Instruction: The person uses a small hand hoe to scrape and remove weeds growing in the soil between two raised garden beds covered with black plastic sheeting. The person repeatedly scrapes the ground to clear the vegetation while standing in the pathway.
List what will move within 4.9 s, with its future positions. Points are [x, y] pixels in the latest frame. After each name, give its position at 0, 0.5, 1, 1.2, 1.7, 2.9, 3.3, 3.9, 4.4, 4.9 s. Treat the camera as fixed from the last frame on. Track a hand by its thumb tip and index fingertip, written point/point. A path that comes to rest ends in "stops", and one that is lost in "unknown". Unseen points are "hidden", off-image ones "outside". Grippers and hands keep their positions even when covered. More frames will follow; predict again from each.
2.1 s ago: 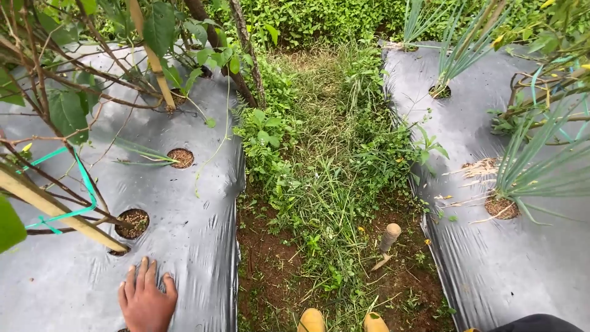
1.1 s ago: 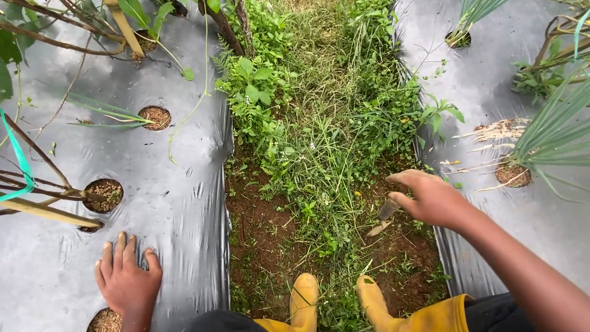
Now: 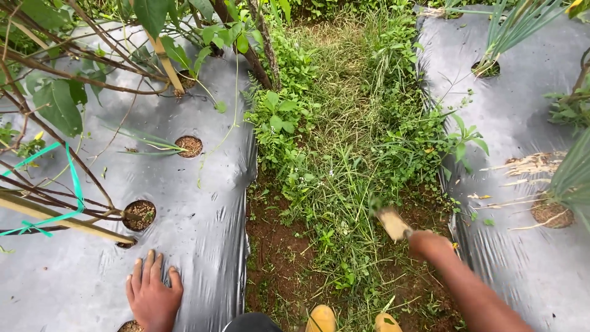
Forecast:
small hand hoe with wooden handle: [402, 231] [418, 242] [421, 210] [416, 215] [415, 237] [446, 229] [441, 216] [403, 204] [401, 209] [418, 202]
left hand: [169, 269]/[159, 257] [168, 269]/[158, 258] [169, 269]/[160, 257] [169, 268]/[160, 257] [168, 268]/[159, 256] [197, 229]/[187, 213] [195, 209]/[186, 195] [194, 202]/[185, 191] stops
right hand: [424, 252]/[418, 246] [437, 246]/[440, 240] [460, 224]/[454, 218] [448, 224]/[444, 221] [417, 237]/[429, 226] [467, 255]/[472, 258] [449, 244]/[451, 249] [404, 219]/[401, 229] [403, 224]/[404, 232] [410, 222]/[411, 227]

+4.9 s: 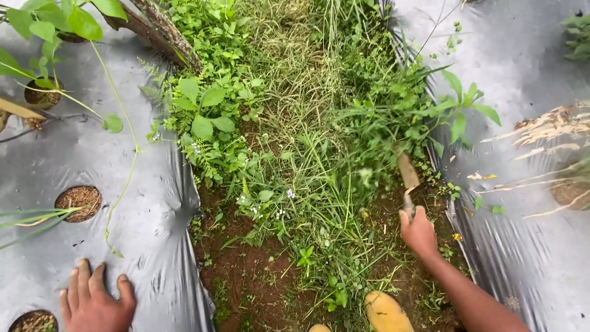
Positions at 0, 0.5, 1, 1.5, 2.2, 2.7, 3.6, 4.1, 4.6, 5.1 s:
small hand hoe with wooden handle: [409, 189] [397, 215] [380, 241] [381, 238] [377, 227] [381, 241] [387, 238] [379, 231] [372, 238] [377, 226]
right hand: [402, 216]/[405, 221] [388, 245]/[388, 244] [386, 265]/[386, 268] [390, 267]/[389, 263] [378, 251]/[376, 246] [383, 270]/[382, 267] [388, 267]/[387, 267] [386, 259]/[385, 260] [385, 264]/[382, 264] [388, 253]/[385, 250]

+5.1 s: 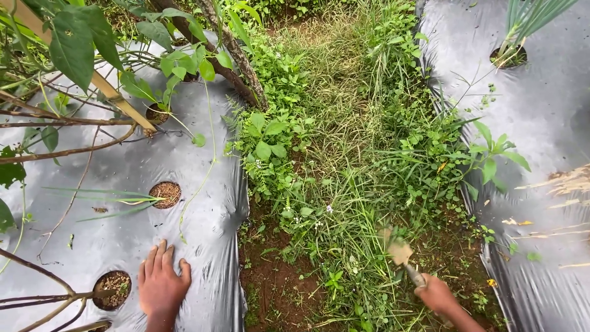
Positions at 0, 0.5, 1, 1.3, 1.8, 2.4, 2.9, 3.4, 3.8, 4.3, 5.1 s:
small hand hoe with wooden handle: [406, 263] [413, 252] [401, 261] [410, 252] [398, 263] [436, 230] [422, 233] [403, 241] [401, 241] [408, 234] [393, 260]
right hand: [415, 292]/[412, 289] [411, 281]/[410, 278] [417, 289]/[415, 287] [413, 280]/[412, 277] [410, 291]/[408, 288] [427, 262]/[429, 260] [416, 265]/[416, 263] [403, 269]/[403, 266] [404, 271]/[404, 266] [399, 261]/[400, 258] [397, 288]/[393, 284]

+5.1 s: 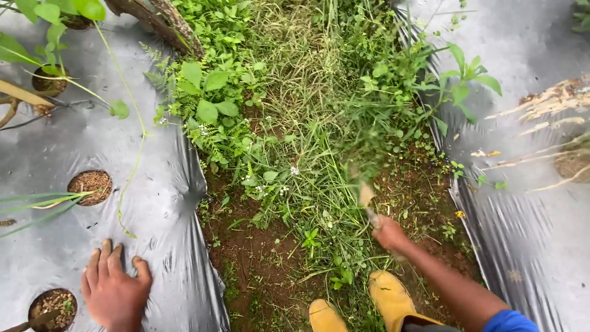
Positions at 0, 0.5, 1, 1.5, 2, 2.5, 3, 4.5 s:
small hand hoe with wooden handle: [369, 207] [402, 210] [383, 212] [406, 188] [382, 184] [395, 177] [372, 186] [363, 180]
right hand: [374, 233]/[371, 230] [403, 245]/[402, 240] [396, 239]/[394, 235] [406, 220]/[404, 218] [385, 213]/[384, 210] [389, 203]/[390, 200] [374, 214]/[373, 212] [369, 204]/[365, 201]

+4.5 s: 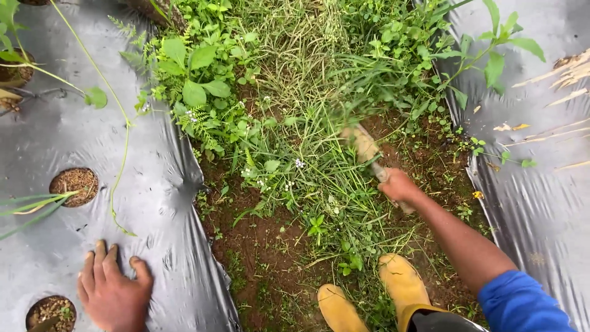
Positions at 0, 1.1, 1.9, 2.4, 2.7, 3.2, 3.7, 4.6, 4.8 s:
small hand hoe with wooden handle: [372, 160] [371, 160] [372, 189] [415, 168] [398, 188] [408, 189] [409, 193] [400, 181] [383, 206]
right hand: [379, 185]/[375, 182] [373, 188]/[369, 183] [382, 208]/[380, 209] [410, 206]/[407, 203] [409, 217]/[407, 208] [416, 222]/[415, 209] [415, 225]/[415, 222] [407, 214]/[405, 204] [399, 229]/[392, 221]

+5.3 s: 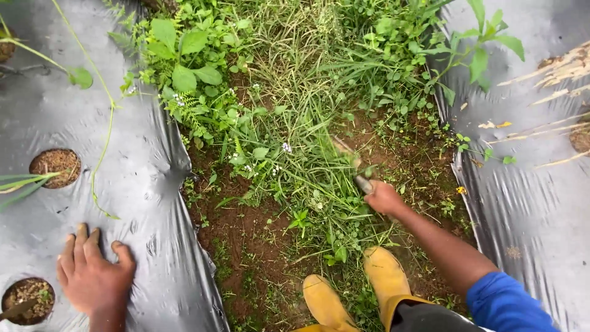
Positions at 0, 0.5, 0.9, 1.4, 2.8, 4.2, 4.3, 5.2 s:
small hand hoe with wooden handle: [356, 172] [351, 170] [340, 186] [349, 179] [377, 205] [363, 207] [368, 201] [372, 258]
bunch of cut grass and weeds: [319, 175] [317, 173] [308, 179] [313, 178] [321, 201] [328, 203] [331, 201] [349, 273]
left hand: [113, 246]/[96, 230] [116, 246]/[96, 231] [115, 247]/[94, 231] [116, 245]/[95, 230] [140, 236]/[113, 219] [314, 206]/[293, 208] [314, 209]/[294, 211] [324, 253]/[299, 233]
right hand: [365, 199]/[362, 192] [354, 195]/[354, 195] [353, 201]/[350, 205] [355, 207]/[354, 206] [395, 233]/[394, 229] [377, 232]/[379, 226] [380, 234]/[381, 227] [416, 272]/[411, 276]

